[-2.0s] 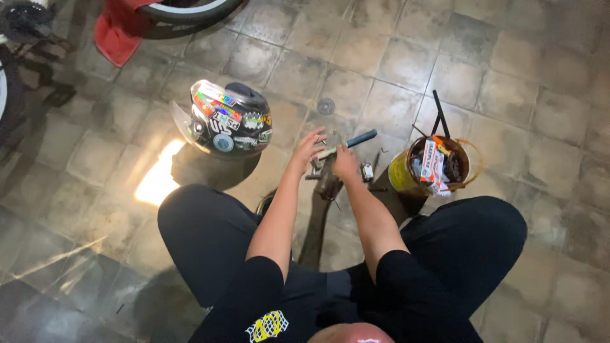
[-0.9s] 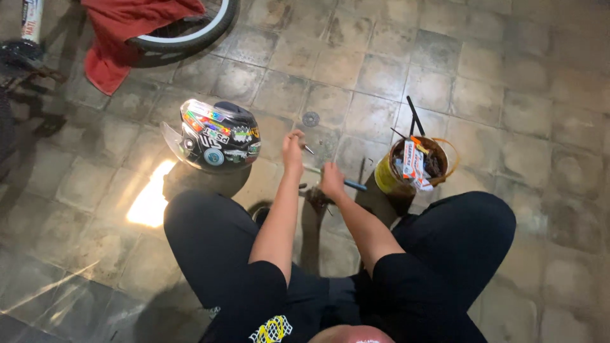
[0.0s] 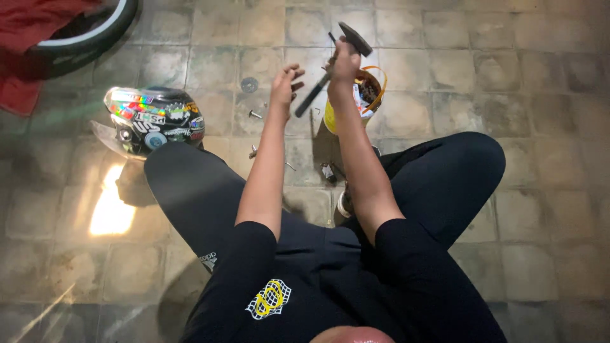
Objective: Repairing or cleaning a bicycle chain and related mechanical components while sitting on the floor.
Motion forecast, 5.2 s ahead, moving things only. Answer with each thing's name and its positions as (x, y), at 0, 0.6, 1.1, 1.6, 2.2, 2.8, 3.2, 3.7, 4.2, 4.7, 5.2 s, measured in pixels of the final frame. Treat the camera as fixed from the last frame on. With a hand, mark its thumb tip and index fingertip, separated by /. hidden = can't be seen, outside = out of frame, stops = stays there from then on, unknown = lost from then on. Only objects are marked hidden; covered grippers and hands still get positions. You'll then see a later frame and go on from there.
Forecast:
hammer with blue grip: (329, 73) (365, 64) (352, 64) (391, 45) (364, 56) (351, 72) (374, 72) (363, 72) (364, 80) (338, 76) hidden
left hand: (291, 69)/(297, 63) (331, 85)/(334, 80) (361, 22)/(364, 9) (381, 41)/(378, 26) (351, 78)/(351, 71) (325, 81)/(324, 72) (339, 97)/(338, 97) (345, 100)/(329, 81) (340, 103)/(330, 84) (338, 102)/(340, 87) (298, 84)/(301, 79)
right hand: (340, 39)/(339, 38) (378, 39)/(366, 51) (367, 37)/(354, 40) (408, 36)/(399, 26) (381, 34)/(372, 37) (389, 61)/(377, 59) (405, 43)/(402, 51) (388, 56)/(378, 53) (397, 59)/(401, 50) (334, 81)/(332, 66) (303, 83)/(306, 69)

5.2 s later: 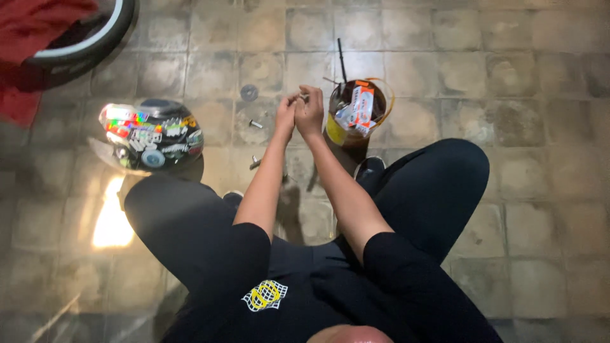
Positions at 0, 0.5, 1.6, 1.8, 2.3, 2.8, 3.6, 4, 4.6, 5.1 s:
dark T-shaped metal tool: (255, 163) (255, 163) (261, 161) (262, 161) (254, 125) (218, 74) (266, 50) (282, 43) (282, 54) (281, 86)
shiny metal chain tool part: (272, 162) (272, 162) (270, 162) (270, 162) (266, 123) (249, 73) (278, 62) (300, 68) hidden hidden
left hand: (297, 97)/(300, 90) (220, 124)/(225, 125) (264, 163)/(256, 155) (263, 156)/(249, 149) (240, 113)/(246, 113) (206, 74)/(211, 68) (254, 56)/(254, 48) (264, 50)/(269, 41) (264, 60)/(267, 52) (273, 83)/(277, 77)
right hand: (301, 99)/(304, 85) (292, 139)/(294, 128) (267, 164)/(262, 153) (266, 162)/(260, 157) (260, 109)/(255, 112) (271, 53)/(248, 47) (291, 51)/(275, 33) (304, 42)/(300, 30) (286, 58)/(276, 48) (280, 90)/(276, 83)

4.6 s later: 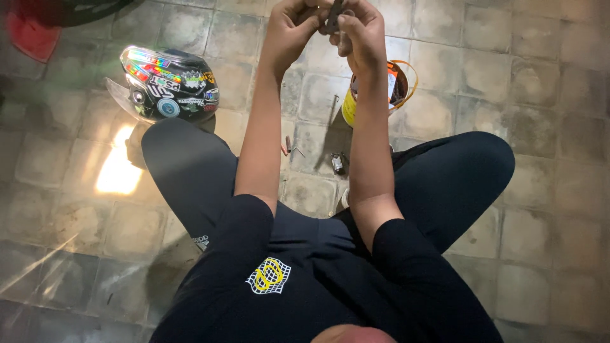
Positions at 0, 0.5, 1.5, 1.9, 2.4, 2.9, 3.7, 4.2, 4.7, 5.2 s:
silver bolt: (273, 93) (273, 93) (273, 93) (273, 93) (273, 93) (273, 93) (277, 108) (279, 117) (325, 68) hidden
dark T-shaped metal tool: (334, 16) (321, 54) (358, 74) hidden hidden hidden hidden hidden hidden hidden
left hand: (322, 15)/(327, 6) (320, 45)/(324, 40) (355, 71)/(353, 67) (360, 57)/(355, 46) (308, 34)/(310, 32) (246, 55)/(244, 53) (270, 108)/(268, 82) (274, 109)/(276, 106) (333, 74)/(330, 68) (380, 72)/(372, 61)
right hand: (344, 16)/(336, 4) (323, 55)/(320, 48) (380, 57)/(371, 57) (406, 65)/(396, 65) (383, 52)/(386, 47) (322, 89)/(324, 85) (312, 111)/(328, 88) (308, 115)/(320, 95) (314, 126)/(316, 112) (300, 134)/(307, 113)

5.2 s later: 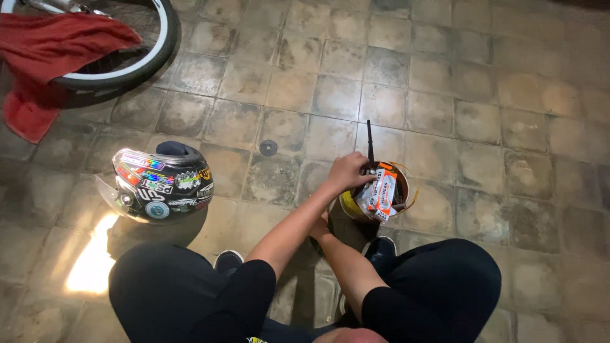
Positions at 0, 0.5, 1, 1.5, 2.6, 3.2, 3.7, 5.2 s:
small silver and black block: (334, 258) (334, 258) (334, 258) (334, 258) (334, 258) (334, 258) (334, 258) (280, 193)
small brown metal punch: (279, 236) (279, 236) (279, 236) hidden (268, 228) (275, 217) stops
left hand: (376, 178)/(367, 166) (306, 215)/(292, 193) (299, 312)/(327, 288) (278, 223)/(276, 199) (288, 226)/(268, 216) (311, 256)/(306, 260) (297, 229)/(297, 223) (274, 186)/(279, 186)
right hand: (293, 220)/(300, 199) (305, 216)/(308, 194) (318, 204)/(316, 197) (328, 227)/(346, 217) (323, 222)/(331, 218) (320, 217)/(322, 212) (313, 221)/(317, 220) (282, 190)/(279, 190)

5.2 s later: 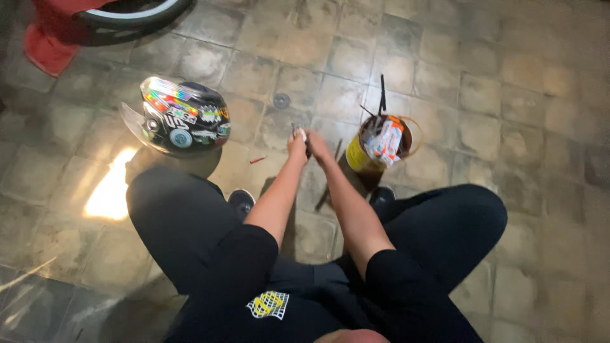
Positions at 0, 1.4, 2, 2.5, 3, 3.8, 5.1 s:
small silver and black block: (301, 134) (410, 138) (416, 143) hidden hidden hidden hidden
small red tool: (256, 160) (256, 160) (256, 160) (256, 160) (256, 160) (256, 158) (288, 66)
left hand: (299, 123)/(302, 126) (361, 106)/(367, 112) (374, 119)/(379, 115) (292, 123)/(296, 126) (287, 160)/(284, 161) (260, 170)/(258, 156) (286, 69)/(290, 61)
right hand: (303, 132)/(299, 133) (400, 141)/(405, 135) (406, 121)/(410, 117) (355, 122)/(354, 122) (316, 152)/(316, 148) (287, 167)/(276, 161) (313, 65)/(313, 54)

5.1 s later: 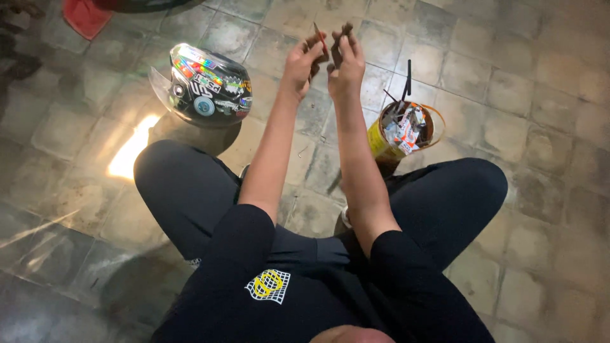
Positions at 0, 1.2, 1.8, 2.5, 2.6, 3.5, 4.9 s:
small red tool: (321, 39) (415, 92) hidden hidden hidden hidden hidden
dark round washer disc: (308, 81) (308, 81) (308, 81) (308, 81) (308, 81) (306, 84) (341, 142)
left hand: (320, 41)/(324, 34) (424, 81)/(430, 79) (372, 55)/(380, 51) (288, 53)/(286, 47) (287, 54)/(287, 49) (314, 91)/(302, 72) (349, 136)/(346, 133)
right hand: (347, 40)/(348, 29) (439, 112)/(434, 111) (437, 106)/(436, 99) (361, 123)/(357, 124) (360, 130)/(356, 131) (321, 126)/(344, 118) (351, 137)/(349, 137)

